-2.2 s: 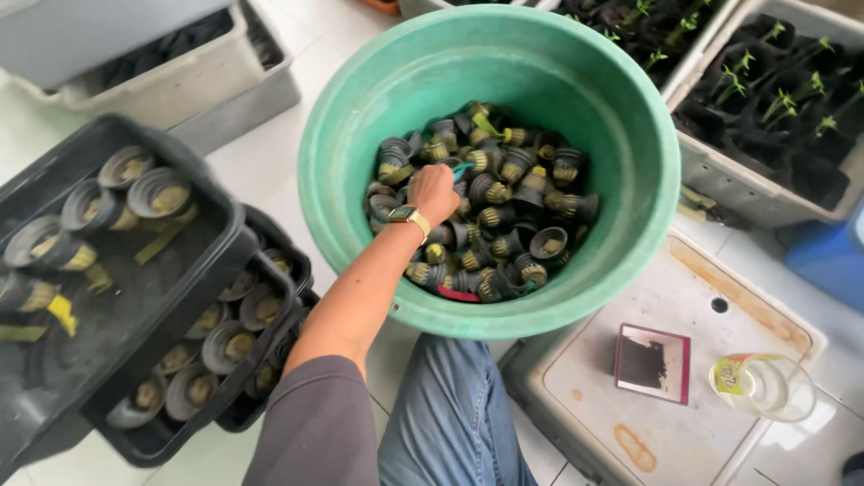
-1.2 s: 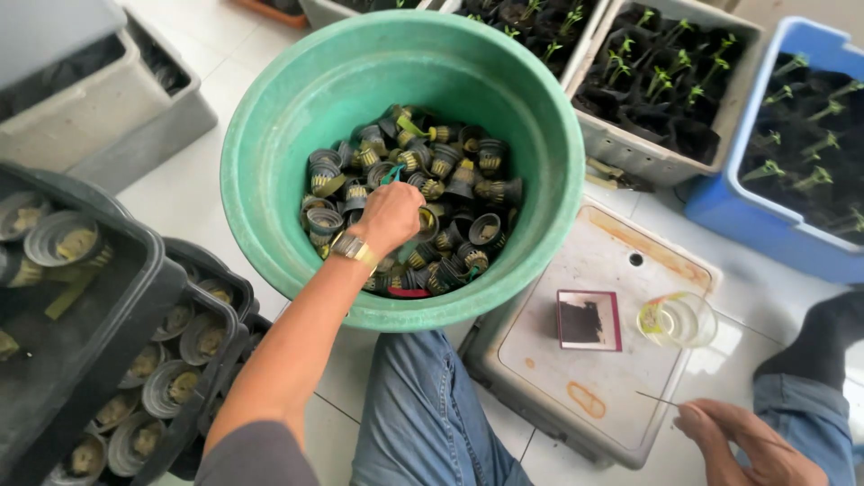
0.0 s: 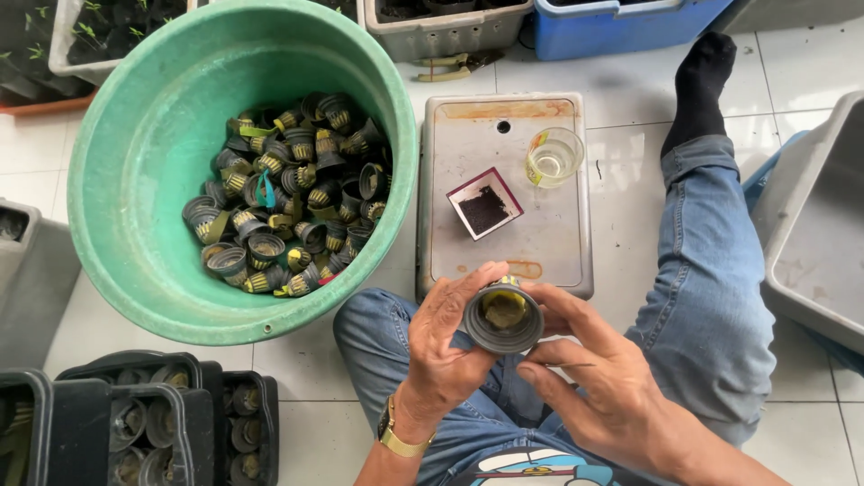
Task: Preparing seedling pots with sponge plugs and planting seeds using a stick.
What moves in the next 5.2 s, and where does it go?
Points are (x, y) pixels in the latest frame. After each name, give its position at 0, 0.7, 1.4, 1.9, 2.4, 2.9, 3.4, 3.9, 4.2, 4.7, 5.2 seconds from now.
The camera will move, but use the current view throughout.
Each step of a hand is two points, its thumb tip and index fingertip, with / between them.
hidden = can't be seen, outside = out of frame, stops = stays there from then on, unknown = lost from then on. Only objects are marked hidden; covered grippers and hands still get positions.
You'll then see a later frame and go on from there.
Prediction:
gray plastic net pot: (504, 317) (473, 303) (472, 298) (502, 322) (499, 316) (514, 334) (525, 354) (528, 358) (526, 356) (478, 284) (485, 286)
yellow sponge plug with wick: (504, 309) (483, 300) (495, 315) (504, 316) (505, 314) (506, 332) (516, 350) (518, 356) (515, 357) (481, 291) (499, 297)
thin wooden stick: (536, 342) (568, 372) (642, 372) (626, 368) (671, 350) (628, 409) (642, 399) (612, 388) (612, 383) (638, 378) (625, 382)
left hand: (513, 332)/(494, 268) (505, 337)/(479, 262) (467, 338)/(495, 252) (509, 354)/(502, 287) (502, 352)/(498, 285) (490, 368)/(512, 299) (486, 384)/(520, 325) (481, 384)/(523, 335) (481, 381)/(519, 332) (473, 316)/(466, 252) (476, 306)/(491, 275)
right hand: (524, 373)/(531, 355) (527, 379)/(532, 363) (599, 347)/(598, 335) (583, 353)/(595, 337) (644, 334)/(640, 329) (573, 389)/(583, 365) (579, 376)/(587, 345) (574, 387)/(578, 358) (585, 400)/(585, 365) (598, 362)/(603, 349) (586, 356)/(592, 339)

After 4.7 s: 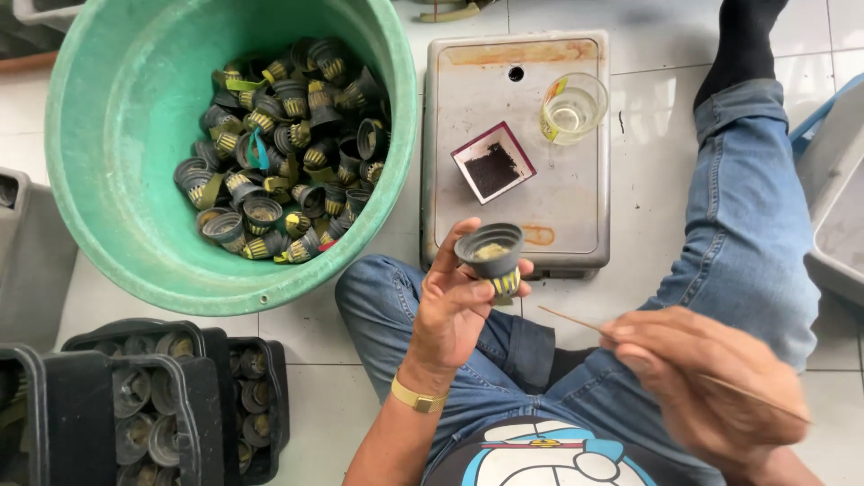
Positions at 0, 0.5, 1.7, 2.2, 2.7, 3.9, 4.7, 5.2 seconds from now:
gray plastic net pot: (494, 257) (500, 258) (498, 254) (491, 248) (511, 242) (566, 215) stops
yellow sponge plug with wick: (497, 263) (515, 270) (471, 253) (480, 249) (468, 245) (526, 290) (535, 296) (520, 285)
thin wooden stick: (672, 363) (658, 367) (610, 255) (531, 234) hidden (598, 339) (587, 323) (562, 320)
left hand: (488, 291)/(481, 220) (490, 279)/(507, 245) (476, 261)/(474, 238) (480, 261)/(472, 235) (464, 257)/(459, 236) (522, 327)/(509, 263) (526, 338)/(518, 277) (513, 310)/(508, 274)
right hand: (627, 344)/(634, 331) (614, 337)/(622, 320) (597, 249)/(579, 246) (514, 241)/(518, 236) (517, 268)/(523, 224) (545, 308)/(541, 284) (555, 301)/(554, 289) (562, 299)/(560, 282)

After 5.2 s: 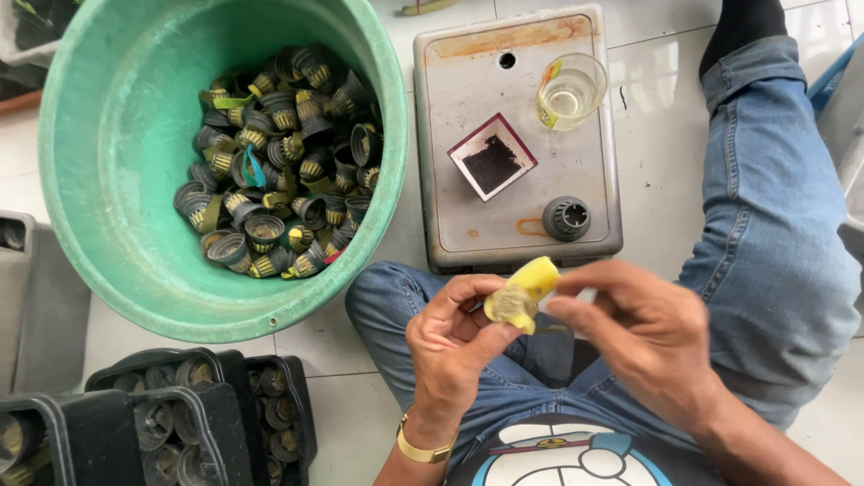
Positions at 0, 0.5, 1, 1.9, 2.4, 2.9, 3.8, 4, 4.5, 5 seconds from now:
gray plastic net pot: (566, 217) (566, 217) (566, 217) (566, 217) (566, 217) (564, 234) (562, 314) (565, 314) (576, 293) (619, 257)
yellow sponge plug with wick: (518, 297) (516, 291) (557, 277) (558, 279) (581, 268) (699, 257) (593, 314) (590, 309) (579, 293) (601, 264)
thin wooden stick: (567, 328) (583, 351) (617, 321) hidden hidden hidden (704, 372) (686, 368) (649, 324) (703, 218)
left hand: (514, 325)/(505, 288) (519, 311)/(504, 276) (557, 308)/(548, 262) (557, 297)/(557, 271) (566, 292)/(568, 250) (550, 247)/(545, 216) (550, 334)/(554, 285) (553, 333)/(555, 283) (559, 322)/(558, 274) (568, 310)/(556, 266)
right hand: (564, 306)/(561, 288) (547, 320)/(553, 285) (575, 305)/(587, 262) (574, 294)/(570, 273) (600, 280)/(596, 268) (737, 264)/(739, 251) (626, 322)/(628, 299) (622, 320)/(621, 299) (606, 306)/(603, 287) (635, 267)/(626, 266)

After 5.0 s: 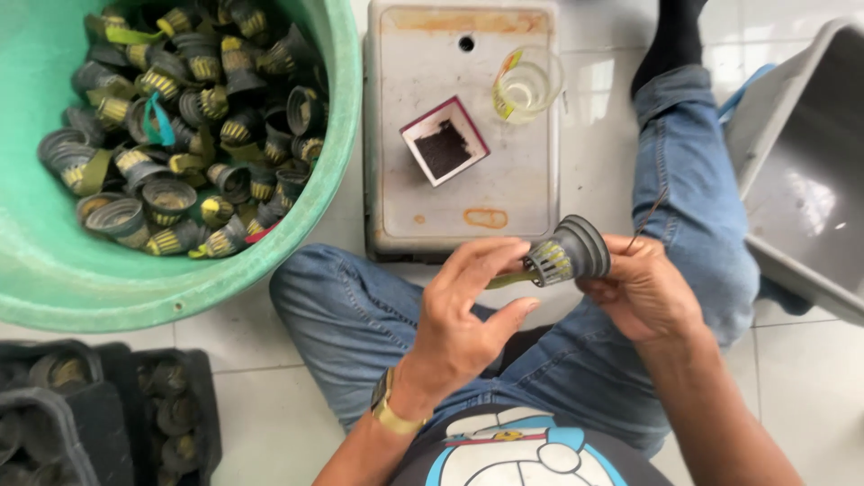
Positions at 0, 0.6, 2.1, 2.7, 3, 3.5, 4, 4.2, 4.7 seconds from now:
gray plastic net pot: (567, 252) (578, 274) (562, 286) (491, 298) (498, 298) (505, 300) (511, 288) stops
yellow sponge plug with wick: (551, 258) (562, 285) (549, 292) (483, 293) (489, 294) (493, 297) (499, 293) (506, 287) (506, 298)
thin wooden stick: (645, 220) (638, 233) hidden (691, 335) (674, 340) (641, 348) (641, 299) (630, 273) (608, 259)
left hand: (526, 300)/(520, 254) (528, 312)/(521, 292) (513, 340)/(499, 288) (509, 321)/(498, 258) (507, 324)/(510, 260) (505, 323)/(512, 261) (508, 336)/(503, 251) (498, 318)/(504, 243) (496, 305)/(512, 253)
right hand: (581, 263)/(574, 262) (601, 281)/(577, 265) (585, 291)/(572, 278) (695, 318)/(620, 283) (621, 308)/(583, 305) (564, 327)/(548, 305) (568, 300)/(560, 282) (565, 292)/(565, 286) (564, 288)/(558, 280)

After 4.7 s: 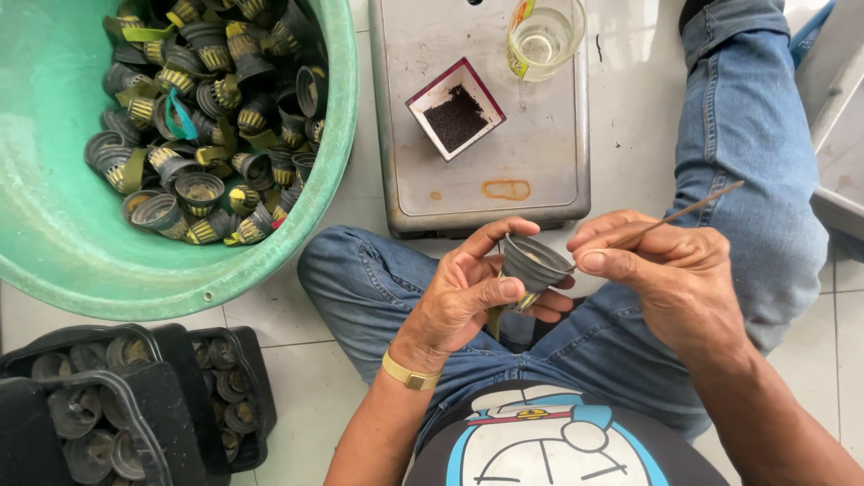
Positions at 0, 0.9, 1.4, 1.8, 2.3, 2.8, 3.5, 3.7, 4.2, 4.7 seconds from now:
gray plastic net pot: (533, 269) (539, 284) (551, 279) (546, 266) (540, 265) (536, 260) (533, 257) (540, 257) (545, 257) (557, 265)
yellow sponge plug with wick: (532, 274) (517, 292) (531, 288) (531, 284) (521, 272) (520, 269) (514, 264) (523, 267) (525, 267) (532, 264)
thin wooden stick: (648, 227) (715, 283) (719, 263) (732, 307) (716, 298) (696, 309) (698, 307) (696, 310) (705, 306) (704, 310)
left hand: (520, 283)/(537, 225) (539, 326)/(533, 249) (553, 317)/(544, 244) (522, 296)/(526, 254) (541, 301)/(500, 230) (525, 293)/(500, 254) (530, 296)/(502, 243) (533, 294)/(504, 246) (537, 298)/(511, 247) (539, 295)/(524, 242)
right hand: (596, 261)/(590, 252) (651, 290)/(637, 284) (654, 271)/(635, 269) (730, 302)/(705, 289) (667, 280)/(653, 278) (637, 295)/(623, 289) (645, 284)/(637, 278) (627, 282)/(617, 276) (647, 281)/(641, 269) (647, 279)/(641, 269)

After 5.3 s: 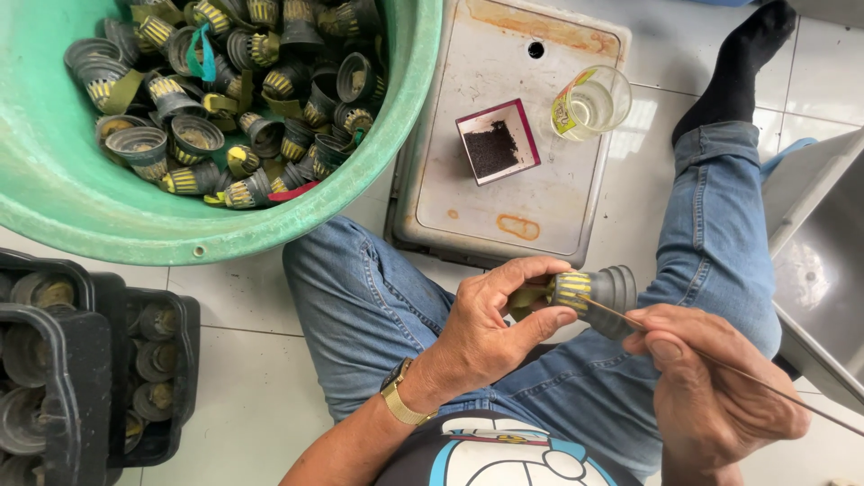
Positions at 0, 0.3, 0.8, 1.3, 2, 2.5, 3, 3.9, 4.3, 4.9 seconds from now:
gray plastic net pot: (595, 298) (598, 302) (586, 294) (590, 301) (595, 296) (584, 285) (584, 285) (579, 288) (526, 305) (538, 260)
yellow sponge plug with wick: (571, 290) (574, 294) (564, 294) (567, 296) (574, 296) (562, 287) (563, 288) (558, 291) (521, 298) (530, 266)
thin wooden stick: (722, 366) (716, 373) (721, 370) (718, 367) (710, 374) (719, 360) (696, 358) (699, 373) (690, 360) (746, 286)
left hand: (567, 317)/(568, 267) (567, 321)/(570, 271) (560, 320)/(564, 270) (560, 323)/(570, 274) (565, 321)/(571, 269) (551, 315)/(563, 268) (566, 316)/(560, 259) (556, 317)/(560, 269) (487, 306)/(517, 264) (505, 284)/(514, 248)
right hand: (668, 331)/(671, 315) (658, 328)/(660, 315) (652, 337)/(661, 326) (649, 325)/(651, 314) (622, 315)/(636, 304) (648, 323)/(652, 308) (643, 324)/(644, 309) (627, 327)/(640, 313) (699, 365)/(661, 373) (695, 293)/(663, 290)

